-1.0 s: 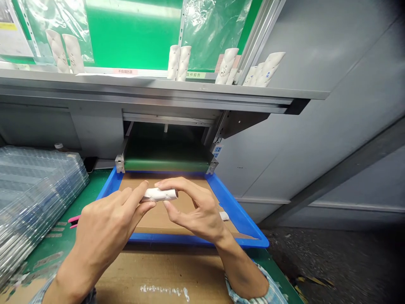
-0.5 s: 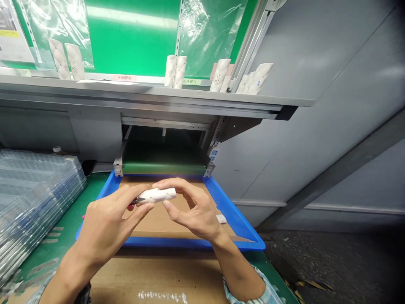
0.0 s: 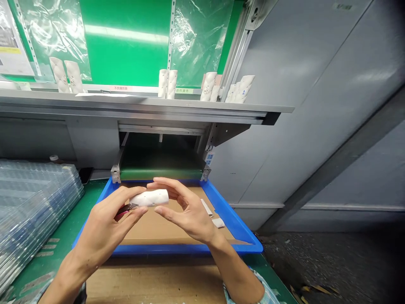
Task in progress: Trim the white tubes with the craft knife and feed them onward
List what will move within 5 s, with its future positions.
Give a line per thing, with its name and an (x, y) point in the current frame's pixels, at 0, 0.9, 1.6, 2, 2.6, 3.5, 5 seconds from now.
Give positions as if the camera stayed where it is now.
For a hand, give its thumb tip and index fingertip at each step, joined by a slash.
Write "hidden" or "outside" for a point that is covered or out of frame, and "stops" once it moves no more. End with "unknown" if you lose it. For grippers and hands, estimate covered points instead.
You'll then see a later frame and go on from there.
pink craft knife: (122, 211) (121, 213) (129, 207) (135, 208) (138, 211) (130, 214) (135, 214)
white patterned tube: (150, 198) (150, 198) (151, 200) (148, 207) (148, 206) (145, 204) (149, 208)
left hand: (145, 205)/(147, 193) (143, 206)/(144, 192) (141, 205)/(134, 214) (149, 212)/(135, 214) (147, 211)/(135, 220) (147, 210)/(145, 198) (150, 216)/(142, 213)
right hand: (154, 210)/(153, 182) (156, 206)/(153, 184) (153, 207)/(144, 196) (150, 213)/(139, 200) (151, 210)/(144, 198) (144, 217)/(141, 196) (147, 217)/(139, 193)

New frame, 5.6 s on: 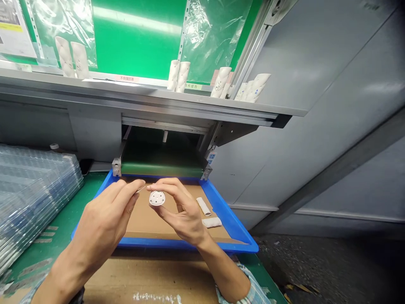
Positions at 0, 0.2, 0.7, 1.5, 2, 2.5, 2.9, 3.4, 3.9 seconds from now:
pink craft knife: (137, 192) (125, 199) (127, 201) (130, 205) (132, 206) (142, 205) (144, 207) (81, 218) (146, 231)
left hand: (138, 197)/(147, 185) (142, 201)/(152, 183) (142, 203)/(154, 188) (147, 205)/(153, 188) (148, 210)/(149, 189) (153, 210)/(137, 215) (153, 210)/(137, 216) (152, 209)/(137, 217) (145, 214)/(155, 216)
right hand: (151, 203)/(150, 189) (153, 201)/(155, 186) (155, 200)/(154, 188) (153, 203)/(152, 190) (156, 211)/(146, 192) (152, 205)/(153, 190) (152, 207)/(151, 193) (154, 205)/(151, 192) (152, 202)/(154, 187)

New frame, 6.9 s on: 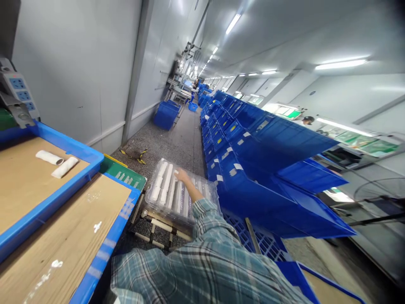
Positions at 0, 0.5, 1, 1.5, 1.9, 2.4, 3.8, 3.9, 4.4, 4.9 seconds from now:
white patterned tube: (175, 176) (164, 176) hidden hidden hidden hidden hidden hidden hidden hidden
right hand: (173, 174)/(176, 170) (147, 135)/(147, 136) outside unknown

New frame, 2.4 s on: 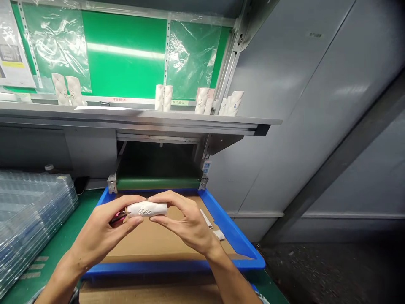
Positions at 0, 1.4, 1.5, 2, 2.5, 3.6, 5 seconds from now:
pink craft knife: (118, 218) (119, 216) (118, 214) (119, 216) (118, 213) (134, 204) (137, 219)
white patterned tube: (147, 209) (146, 207) (146, 209) (146, 209) (147, 207) (152, 208) (149, 218)
left hand: (141, 213)/(144, 203) (141, 212)/(144, 201) (142, 212)/(145, 204) (141, 214)/(146, 203) (142, 211)/(143, 200) (131, 207)/(131, 219) (148, 223)/(130, 226)
right hand: (149, 220)/(148, 201) (148, 218)/(147, 198) (148, 219)/(146, 200) (146, 220)/(144, 201) (147, 218)/(148, 190) (145, 215)/(140, 200) (150, 222)/(137, 214)

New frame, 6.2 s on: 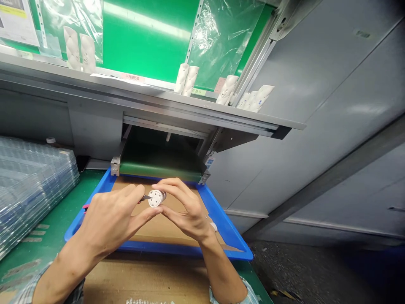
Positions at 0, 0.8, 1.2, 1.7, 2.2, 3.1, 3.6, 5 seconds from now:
pink craft knife: (144, 198) (148, 203) (147, 199) (147, 200) (147, 200) (137, 204) (121, 196) hidden
left hand: (157, 204)/(139, 204) (158, 204)/(138, 213) (159, 206)/(140, 209) (159, 206)/(139, 210) (158, 205)/(141, 210) (153, 201)/(152, 191) (138, 182)/(136, 184) (143, 196)/(156, 184)
right hand: (155, 204)/(152, 187) (159, 199)/(162, 194) (157, 198)/(163, 195) (158, 198)/(163, 196) (160, 195)/(165, 195) (153, 199)/(158, 188) (153, 204)/(146, 190) (160, 197)/(154, 184)

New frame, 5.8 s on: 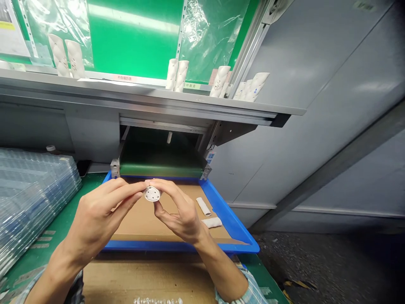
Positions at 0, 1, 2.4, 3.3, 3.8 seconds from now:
pink craft knife: hidden (121, 194) (138, 196) (134, 204) (131, 221)
white patterned tube: (153, 193) (155, 187) (153, 191) (161, 188) (153, 210)
left hand: (137, 194)/(149, 186) (144, 192)/(135, 183) (154, 197)/(134, 205) (151, 206)/(143, 199) (156, 215)/(157, 202)
right hand: (156, 197)/(147, 185) (150, 195)/(151, 174) (153, 196)/(146, 181) (163, 186)/(161, 166) (154, 189)/(145, 191)

